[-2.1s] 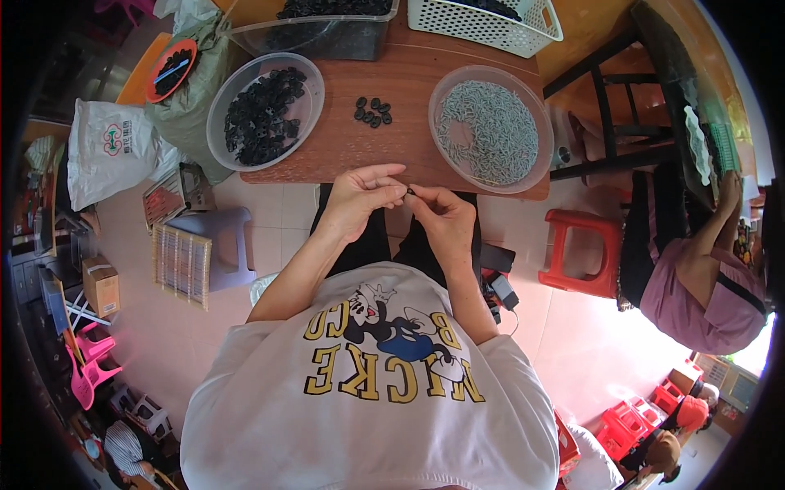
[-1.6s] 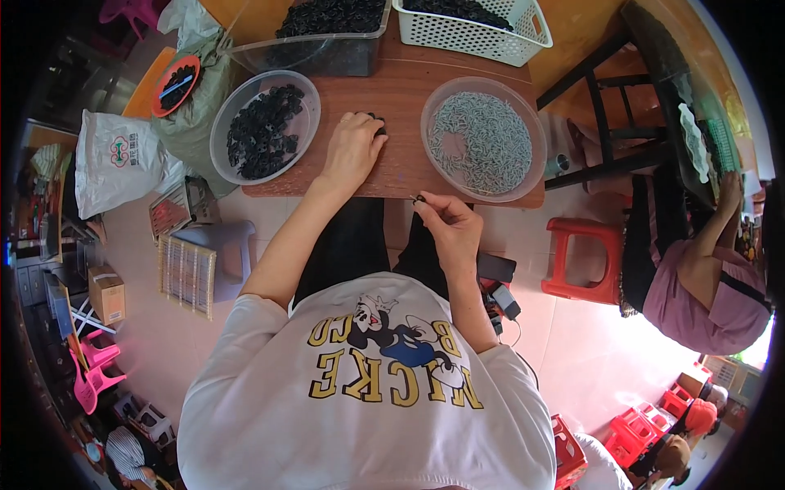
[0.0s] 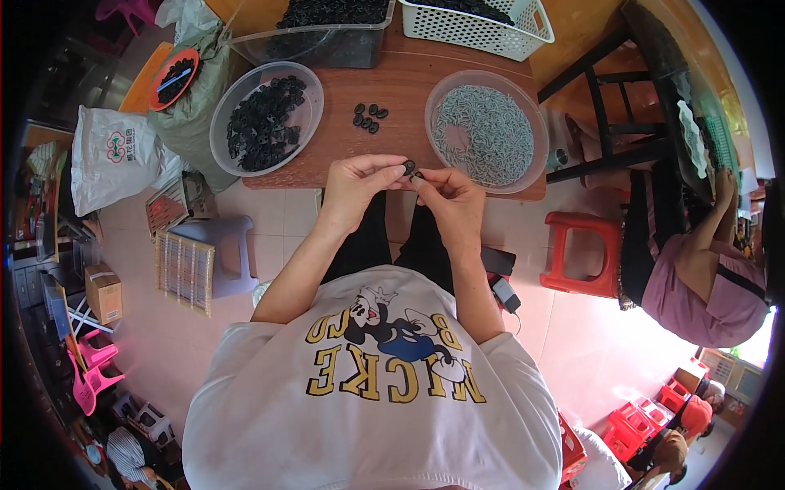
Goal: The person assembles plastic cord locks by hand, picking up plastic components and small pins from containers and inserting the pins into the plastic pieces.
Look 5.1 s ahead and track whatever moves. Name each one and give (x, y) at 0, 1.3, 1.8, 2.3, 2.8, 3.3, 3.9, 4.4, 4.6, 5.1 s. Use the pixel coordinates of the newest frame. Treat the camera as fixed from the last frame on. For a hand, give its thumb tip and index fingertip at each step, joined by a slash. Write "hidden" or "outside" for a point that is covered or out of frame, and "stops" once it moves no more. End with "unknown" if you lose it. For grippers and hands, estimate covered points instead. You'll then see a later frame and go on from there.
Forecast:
black oval cord lock shell: (408, 167) (405, 178) (401, 181) (401, 183) (401, 187) (404, 187) (402, 187) (403, 190) (401, 192) (407, 188)
left hand: (399, 169)/(404, 160) (395, 195)/(402, 170) (393, 193)/(400, 169) (394, 198)/(402, 170) (391, 200)/(400, 174) (395, 199)/(404, 174) (394, 202)/(403, 176) (392, 202)/(401, 181) (394, 202)/(400, 181) (395, 188)/(396, 176)
right hand: (417, 179)/(419, 175) (407, 192)/(409, 170) (406, 196)/(409, 173) (408, 198)/(410, 175) stops

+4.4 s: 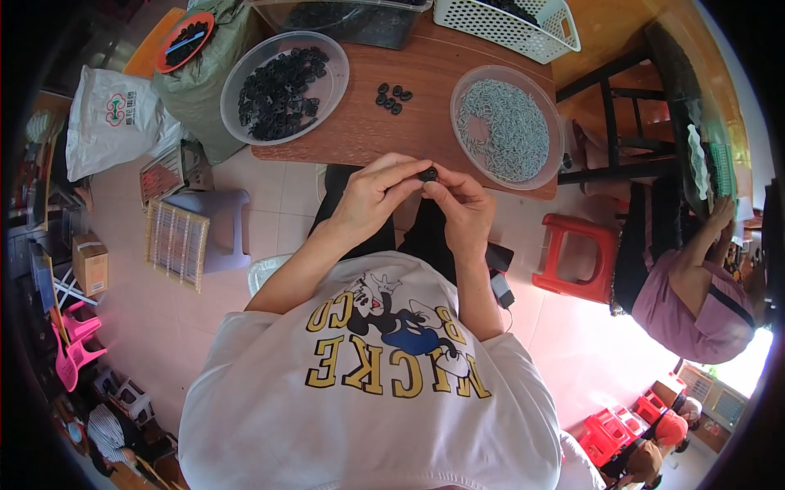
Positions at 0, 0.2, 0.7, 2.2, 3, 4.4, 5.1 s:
small black cord lock plunger: hidden hidden hidden hidden hidden (410, 136) (423, 165)
left hand: (413, 185)/(425, 164) (416, 185)/(424, 165) (415, 172)/(418, 160) (312, 81)/(303, 63) (289, 83)/(288, 73) (366, 132)/(372, 123) (416, 164)/(419, 165)
right hand: (428, 186)/(432, 168) (428, 186)/(433, 167) (424, 188)/(432, 166) (391, 216)/(390, 206) (388, 220)/(387, 208) (419, 140)/(423, 133) (424, 175)/(426, 161)

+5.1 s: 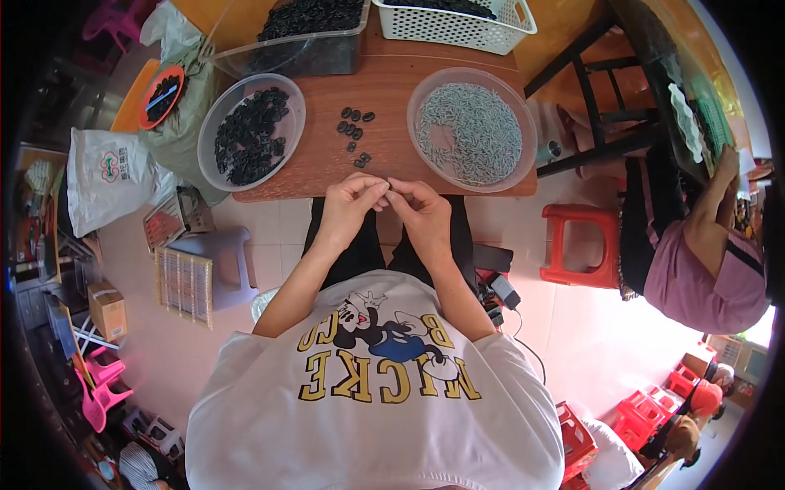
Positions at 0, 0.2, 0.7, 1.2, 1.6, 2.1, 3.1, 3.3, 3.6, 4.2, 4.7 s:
black oval cord lock shell: (368, 116) (368, 116) (368, 116) (368, 116) (368, 116) (368, 116) (368, 116) (368, 116) (368, 116) (377, 117) (396, 162)
small black cord lock plunger: (389, 185) (413, 194) (427, 224) (439, 212) (435, 188) (426, 194) (411, 206) (406, 208) (414, 204) (416, 197) (407, 182)
small silver spring pin: hidden hidden hidden (447, 136) (428, 179) (423, 193) (407, 207) (403, 207) (409, 202) (411, 195) (403, 177)
left hand: (382, 185)/(386, 185) (402, 172)/(405, 164) (439, 142)/(439, 140) (437, 134)/(442, 131) (415, 175)/(421, 170) (412, 190)/(418, 176) (400, 203)/(405, 183) (394, 206)/(398, 184) (380, 168)/(380, 157) (377, 121)/(379, 111) (382, 167)/(388, 155)
right hand: (392, 194)/(392, 180) (415, 202)/(416, 190) (428, 232)/(428, 220) (441, 219)/(441, 206) (440, 194)/(440, 181) (430, 201)/(431, 190) (414, 213)/(415, 204) (409, 213)/(409, 207) (416, 210)/(418, 202) (423, 202)/(423, 190) (408, 189)/(409, 179)

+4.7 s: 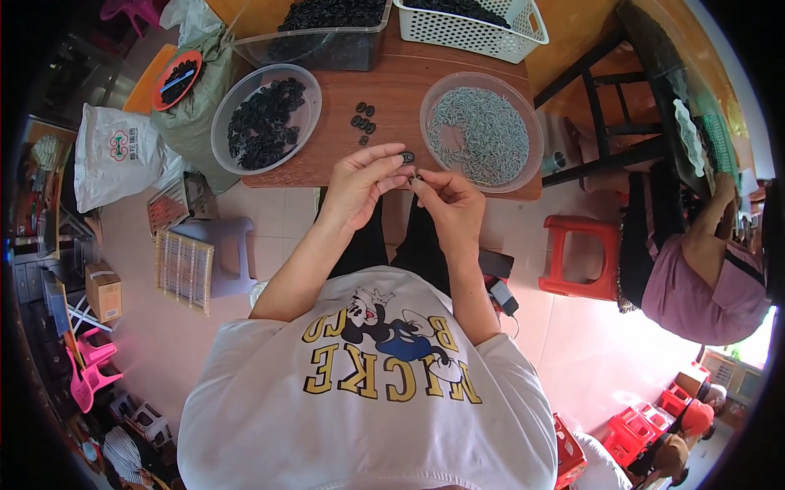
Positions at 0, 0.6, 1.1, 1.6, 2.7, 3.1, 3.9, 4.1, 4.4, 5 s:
black oval cord lock shell: (407, 157) (413, 170) (415, 177) (411, 183) (405, 188) (410, 183) hidden hidden hidden hidden
left hand: (394, 160)/(400, 150) (400, 176)/(404, 165) (402, 185)/(405, 171) (404, 198)/(406, 174) (395, 200)/(397, 182) (401, 194)/(404, 179) (458, 2)/outside (390, 96)/(394, 88) (343, 162)/(349, 155) (344, 156)/(350, 150)
right hand: (418, 183)/(420, 174) (417, 186)/(420, 182) (418, 189)/(422, 172) (414, 193)/(416, 171) (409, 199)/(409, 182) (412, 194)/(413, 177) (404, 211)/(403, 195) (398, 181)/(394, 168) (387, 154)/(384, 144) (382, 152)/(383, 144)

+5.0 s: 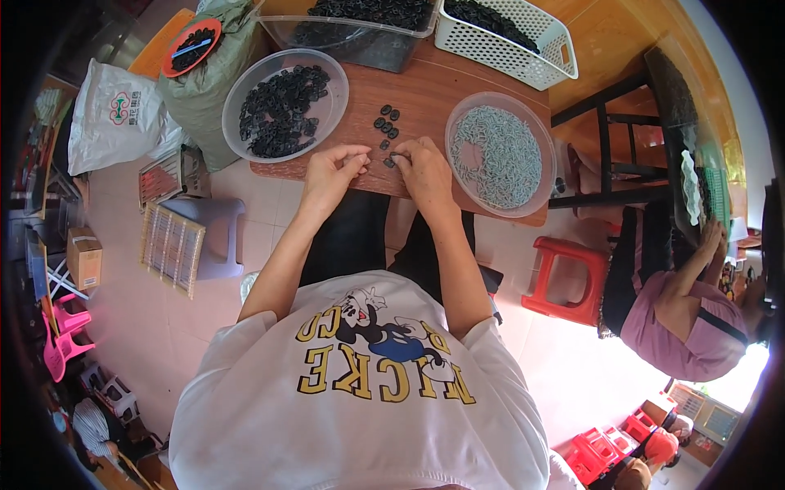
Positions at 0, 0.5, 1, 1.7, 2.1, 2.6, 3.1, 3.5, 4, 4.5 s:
small black cord lock plunger: (397, 153) hidden hidden (449, 248) (482, 209) (458, 202) (456, 205) (458, 209) stops
small silver spring pin: hidden hidden hidden hidden (472, 191) (450, 198) (447, 202) stops
left hand: (362, 157)/(368, 151) (402, 147)/(404, 136) (459, 139)/(459, 133) (465, 138)/(468, 134) (456, 184)/(462, 180) (439, 193)/(443, 184) (437, 197)/(441, 185) stops
right hand: (400, 159)/(402, 150) (412, 174)/(416, 164) (429, 232)/(434, 226) (429, 233)/(434, 225) (472, 214)/(478, 201) (451, 210)/(458, 193) (451, 214)/(457, 197) (453, 217)/(460, 202) stops

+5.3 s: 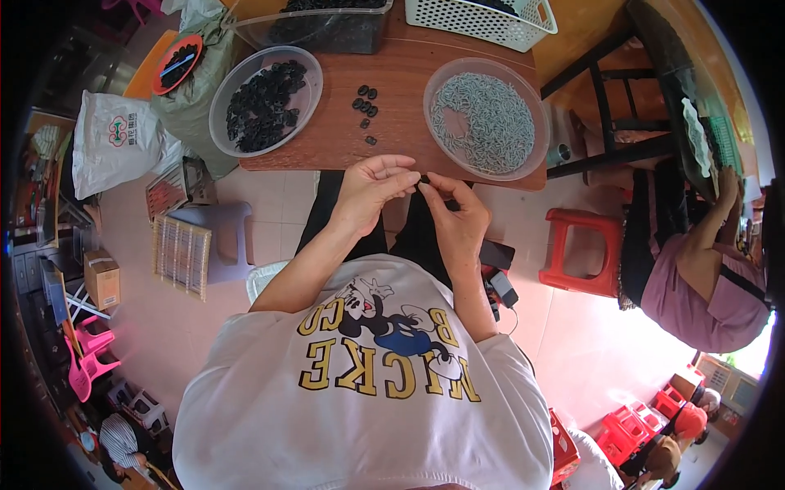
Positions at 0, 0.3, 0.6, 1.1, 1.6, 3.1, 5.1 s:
black oval cord lock shell: (372, 111) (372, 111) (372, 111) (372, 111) (377, 112) (414, 169) (410, 171)
left hand: (411, 176)/(411, 162) (407, 177)/(408, 160) (405, 189)/(406, 169) (368, 120)/(365, 108) (378, 116)/(377, 100) (402, 176)/(411, 157) (399, 178)/(404, 160)
right hand: (428, 190)/(434, 177) (423, 190)/(429, 177) (417, 199)/(422, 188) (427, 197)/(431, 186) (430, 188)/(435, 172) (418, 184)/(425, 161) (409, 183)/(414, 163)

